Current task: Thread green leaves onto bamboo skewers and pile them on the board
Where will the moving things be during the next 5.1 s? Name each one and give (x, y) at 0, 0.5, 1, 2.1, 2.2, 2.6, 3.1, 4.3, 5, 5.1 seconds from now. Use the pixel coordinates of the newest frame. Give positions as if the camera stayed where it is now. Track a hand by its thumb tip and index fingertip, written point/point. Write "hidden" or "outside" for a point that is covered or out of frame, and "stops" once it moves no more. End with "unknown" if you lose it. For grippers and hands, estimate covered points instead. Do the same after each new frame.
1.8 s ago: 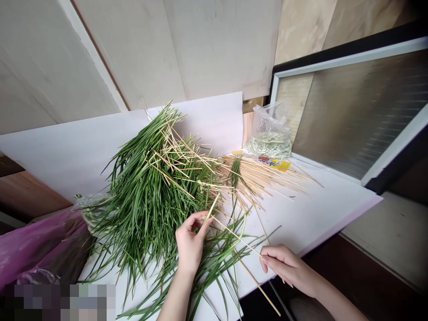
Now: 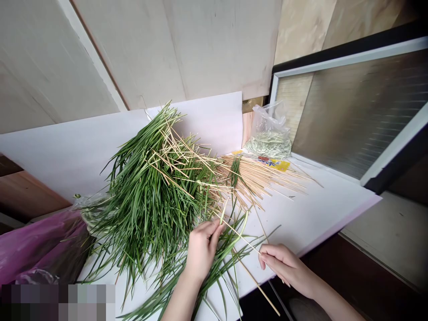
green chive stalk: (195, 264) (217, 255) hidden hidden hidden hidden hidden hidden hidden hidden
left hand: (223, 226)/(228, 225) (233, 241)/(240, 238) (208, 226)/(210, 224) (212, 217)/(212, 210) (212, 217)/(212, 210) (212, 218)/(212, 212) stops

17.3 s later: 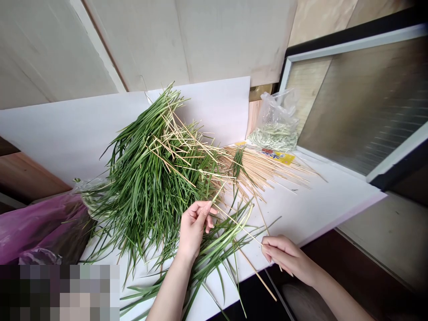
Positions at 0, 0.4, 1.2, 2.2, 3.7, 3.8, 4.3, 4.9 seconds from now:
green chive stalk: (193, 232) (193, 232) (195, 232) (194, 232) (195, 232) (195, 232) (197, 233) (211, 239)
left hand: (213, 204)/(214, 208) (213, 204)/(214, 209) (215, 204)/(216, 210) (213, 205)/(213, 205) (214, 205)/(215, 208) (214, 205)/(216, 209) (216, 205)/(216, 207) (232, 216)/(231, 224)

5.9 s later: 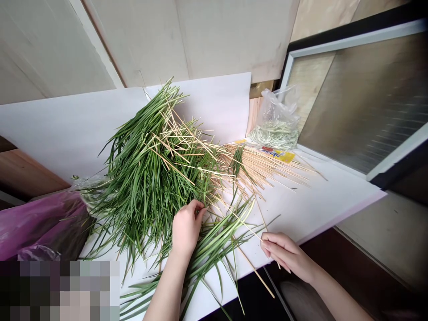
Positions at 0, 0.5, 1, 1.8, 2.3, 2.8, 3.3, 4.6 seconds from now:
left hand: (204, 209)/(203, 210) (207, 215)/(205, 218) (202, 208)/(201, 208) (206, 208)/(204, 208) (211, 213)/(209, 205) (211, 207)/(206, 210) (212, 208)/(213, 202) (215, 210)/(214, 207)

